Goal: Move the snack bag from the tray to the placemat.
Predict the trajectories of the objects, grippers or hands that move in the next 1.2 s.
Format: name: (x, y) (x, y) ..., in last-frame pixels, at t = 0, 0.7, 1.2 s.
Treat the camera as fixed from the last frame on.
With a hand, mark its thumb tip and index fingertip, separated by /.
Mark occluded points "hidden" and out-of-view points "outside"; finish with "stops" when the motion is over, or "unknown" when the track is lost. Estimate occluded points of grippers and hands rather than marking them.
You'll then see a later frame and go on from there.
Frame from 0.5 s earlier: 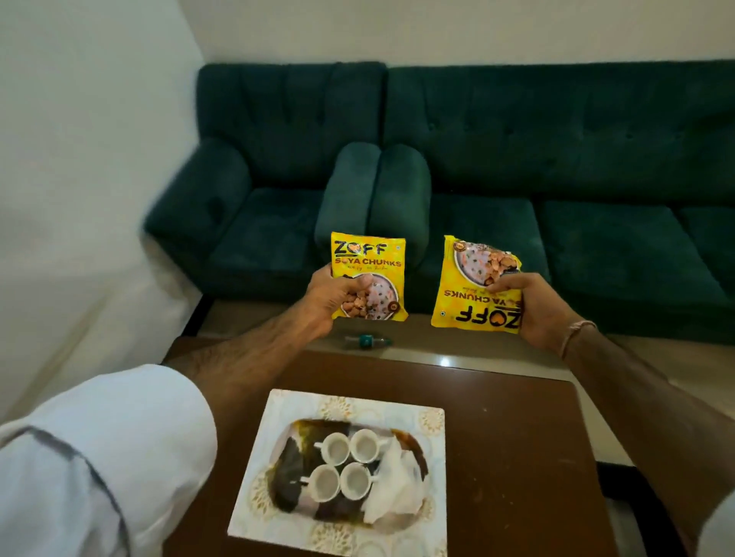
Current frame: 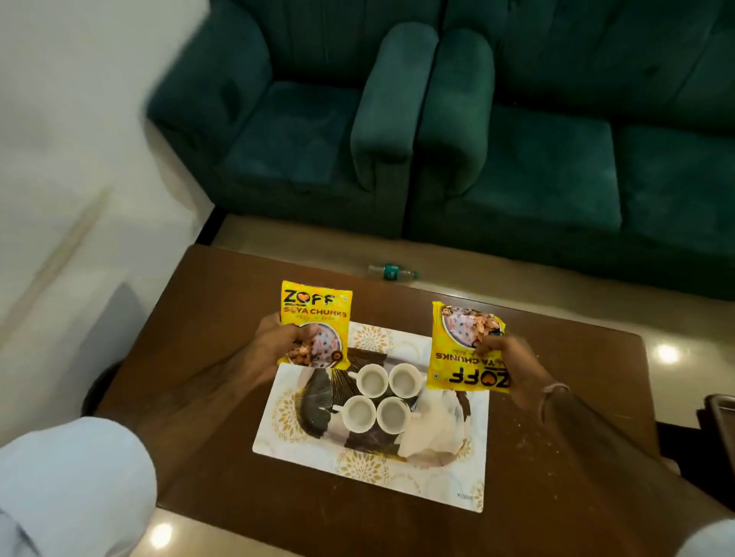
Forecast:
yellow Zoff soya chunks bag: (316, 325) (316, 382) (324, 387)
yellow Zoff soya chunks bag: (470, 348) (454, 407) (452, 413)
left hand: (315, 335)/(313, 324) (316, 391)/(310, 376) (325, 392)/(308, 373)
right hand: (475, 354)/(470, 347) (464, 409)/(472, 397) (461, 414)/(480, 413)

